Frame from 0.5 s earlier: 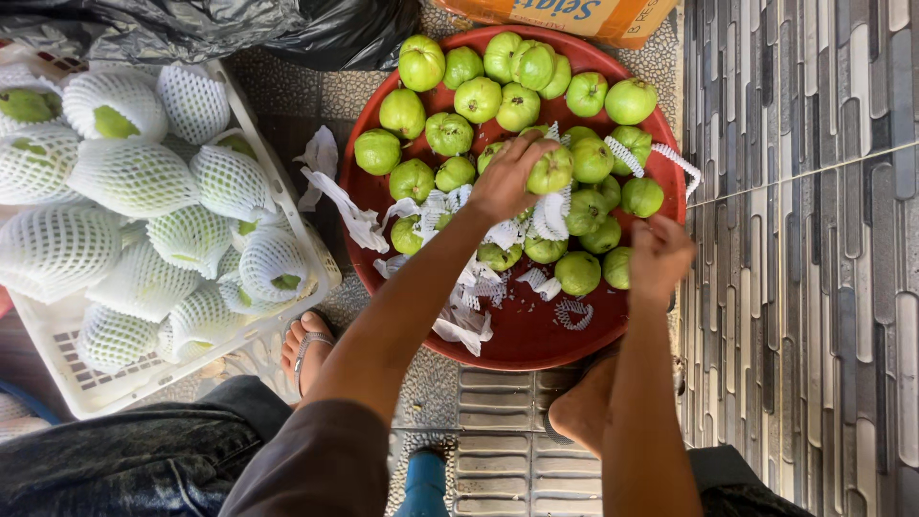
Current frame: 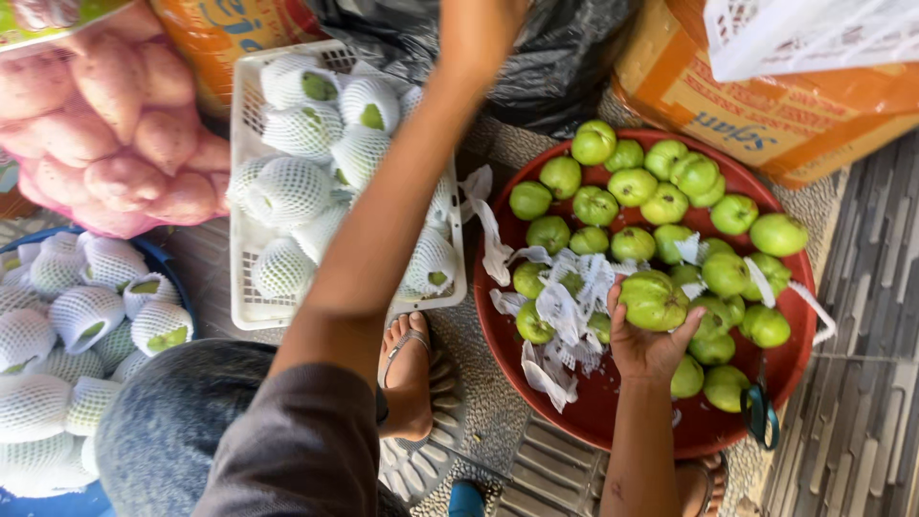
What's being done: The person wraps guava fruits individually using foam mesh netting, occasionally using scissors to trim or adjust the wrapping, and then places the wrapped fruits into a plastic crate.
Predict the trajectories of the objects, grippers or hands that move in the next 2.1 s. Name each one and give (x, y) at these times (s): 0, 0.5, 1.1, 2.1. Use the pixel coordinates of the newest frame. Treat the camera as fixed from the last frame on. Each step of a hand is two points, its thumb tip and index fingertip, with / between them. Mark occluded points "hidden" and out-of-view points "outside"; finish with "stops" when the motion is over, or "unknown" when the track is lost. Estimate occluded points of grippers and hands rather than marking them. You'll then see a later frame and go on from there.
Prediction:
large green guava: (652, 300) (659, 291) (699, 345) (611, 307)
white foam mesh sleeve: hidden outside (620, 275) (616, 269)
right hand: (704, 307)/(637, 279) (711, 301)/(659, 259) (767, 357)/(680, 270) (622, 332)/(665, 250)

